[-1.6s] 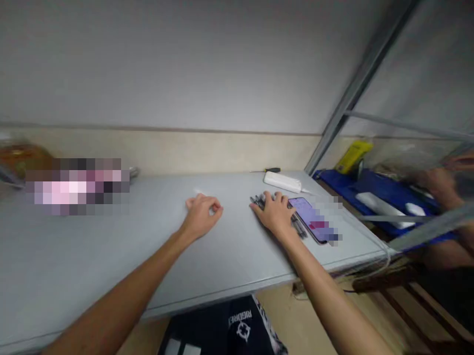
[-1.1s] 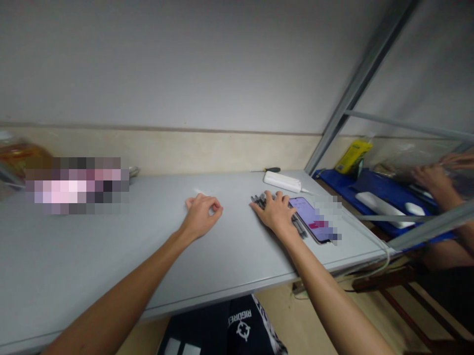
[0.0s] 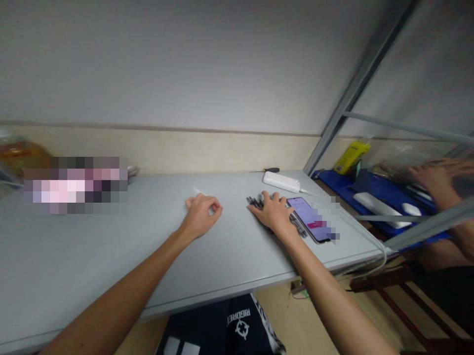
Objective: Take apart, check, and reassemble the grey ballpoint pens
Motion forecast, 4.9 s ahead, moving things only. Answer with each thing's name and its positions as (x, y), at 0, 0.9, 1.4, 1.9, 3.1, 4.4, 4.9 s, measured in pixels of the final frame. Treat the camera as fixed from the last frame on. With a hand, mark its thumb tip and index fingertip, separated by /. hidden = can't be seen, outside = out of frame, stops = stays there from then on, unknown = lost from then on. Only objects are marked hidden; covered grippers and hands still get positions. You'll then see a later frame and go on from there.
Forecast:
bunch of grey ballpoint pens: (276, 214) (275, 214) (269, 217) (257, 222) (222, 200) stops
left hand: (220, 208)/(220, 211) (221, 208)/(220, 212) (220, 207)/(220, 212) (220, 208)/(220, 212) (236, 228)/(237, 200) (233, 219)/(234, 196) (232, 216)/(234, 198)
right hand: (249, 204)/(263, 195) (249, 206)/(264, 198) (251, 208)/(258, 199) (249, 214)/(251, 198) (210, 205)/(215, 184) (206, 200)/(216, 185) (205, 201)/(214, 187)

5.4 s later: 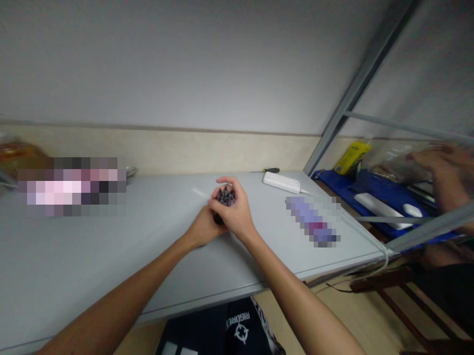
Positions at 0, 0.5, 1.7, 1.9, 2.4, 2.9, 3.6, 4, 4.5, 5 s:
bunch of grey ballpoint pens: (224, 200) (225, 205) (184, 207) (169, 208) (158, 218) (162, 221) (158, 223) (156, 222) (154, 224) (149, 226)
grey ballpoint pen: hidden hidden hidden hidden hidden hidden (168, 229) (170, 231) (212, 213) (231, 208)
left hand: (233, 222)/(237, 205) (227, 219)/(229, 204) (194, 210)/(184, 209) (181, 212)/(170, 209) (175, 216)/(159, 212) (186, 219)/(163, 208) (176, 206)/(164, 194) (179, 202)/(162, 195) (173, 212)/(167, 195) (170, 211)/(163, 191)
right hand: (211, 201)/(218, 183) (222, 189)/(234, 180) (219, 205)/(228, 188) (218, 208)/(225, 192) (216, 210)/(222, 194) (200, 228)/(197, 207) (190, 235)/(175, 222) (186, 238)/(177, 226) (224, 212)/(216, 212) (242, 210)/(234, 208)

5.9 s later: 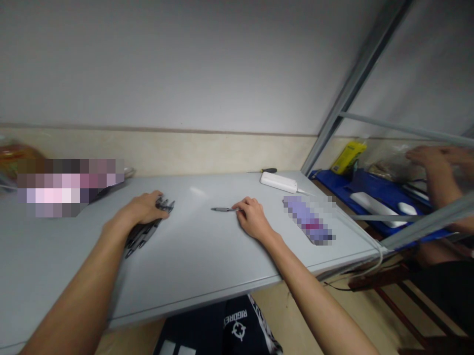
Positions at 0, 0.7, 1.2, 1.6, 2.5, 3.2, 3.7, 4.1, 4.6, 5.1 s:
grey ballpoint pen: (229, 209) (228, 209) (230, 210) (231, 204) (224, 218) (218, 212) (223, 213) (221, 211) (225, 210) (224, 208)
left hand: (167, 212)/(162, 195) (162, 216)/(163, 194) (171, 207)/(170, 189) (210, 211)/(213, 195) (214, 216)/(216, 221) (215, 215)/(213, 217) (221, 216)/(219, 217) (219, 209)/(215, 220) (217, 207)/(218, 212) (216, 206)/(217, 212)
right hand: (239, 211)/(232, 209) (239, 211)/(232, 209) (240, 210)/(233, 210) (241, 207)/(234, 206) (224, 217)/(229, 219) (219, 215)/(223, 212) (228, 214)/(226, 214) (224, 215)/(223, 209) (227, 213)/(230, 208) (229, 210)/(229, 208)

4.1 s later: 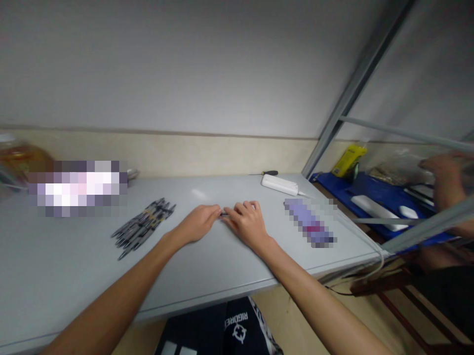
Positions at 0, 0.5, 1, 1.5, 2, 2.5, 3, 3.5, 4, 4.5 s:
grey ballpoint pen: (224, 213) (227, 212) (226, 210) (225, 211) (228, 209) (229, 201) (229, 205) (226, 211) (230, 206) (230, 205)
left hand: (221, 210)/(218, 222) (220, 209)/(220, 214) (218, 208)/(219, 214) (219, 207)/(216, 218) (216, 202)/(215, 218) (208, 197)/(209, 210) (212, 201)/(211, 214) (219, 208)/(219, 213) (216, 205)/(223, 206) (219, 207)/(222, 205)
right hand: (226, 217)/(225, 211) (230, 215)/(232, 209) (231, 212)/(231, 209) (231, 212)/(230, 213) (235, 210)/(233, 209) (246, 201)/(243, 199) (241, 206)/(238, 203) (231, 213)/(229, 212) (235, 209)/(234, 203) (240, 202)/(239, 200)

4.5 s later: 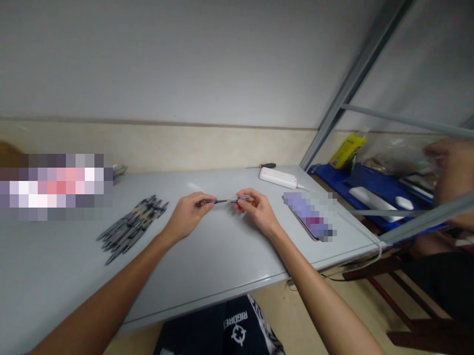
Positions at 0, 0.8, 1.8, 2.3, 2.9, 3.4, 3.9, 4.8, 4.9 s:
grey ballpoint pen: (226, 201) (223, 201) (225, 205) (224, 206) (226, 206) (241, 209) (251, 201) (255, 191) (256, 191)
left hand: (214, 204)/(217, 201) (217, 204)/(213, 201) (216, 204)/(214, 205) (215, 201)/(210, 209) (215, 201)/(212, 209) (227, 214)/(227, 207) (231, 221)/(231, 216) (228, 216)/(224, 216) (227, 216)/(223, 217)
right hand: (237, 199)/(236, 196) (241, 195)/(238, 201) (236, 201)/(237, 209) (230, 208)/(231, 204) (231, 207)/(229, 213) (256, 177)/(257, 182) (270, 165)/(260, 170) (267, 160)/(264, 184) (267, 160)/(265, 185)

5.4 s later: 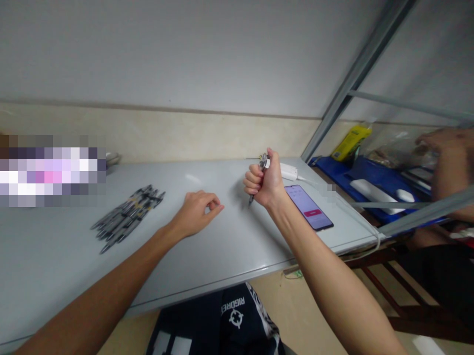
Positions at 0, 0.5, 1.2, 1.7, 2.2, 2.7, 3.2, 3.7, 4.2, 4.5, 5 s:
grey ballpoint pen: (258, 178) (244, 184) (275, 201) (281, 199) (290, 203) stops
grey ballpoint pen: hidden hidden hidden hidden hidden (216, 207) (231, 194) (229, 195) (229, 213) (226, 199) (223, 198)
left hand: (223, 207)/(220, 209) (207, 200)/(208, 200) (160, 198)/(167, 195) (161, 197)/(168, 193) (172, 198)/(174, 195) (215, 208)/(217, 199) (213, 199)/(214, 197) (220, 193)/(221, 194) (226, 202)/(223, 207) (218, 198)/(216, 204) (212, 197)/(214, 202)
right hand: (268, 147)/(265, 173) (243, 172)/(235, 174) (279, 200)/(276, 200) (285, 199)/(288, 201) (290, 200)/(296, 194) (218, 220)/(215, 203) (242, 194)/(243, 193) (243, 197)/(240, 197) (227, 229)/(243, 222) (232, 200)/(232, 202) (228, 203)/(229, 196)

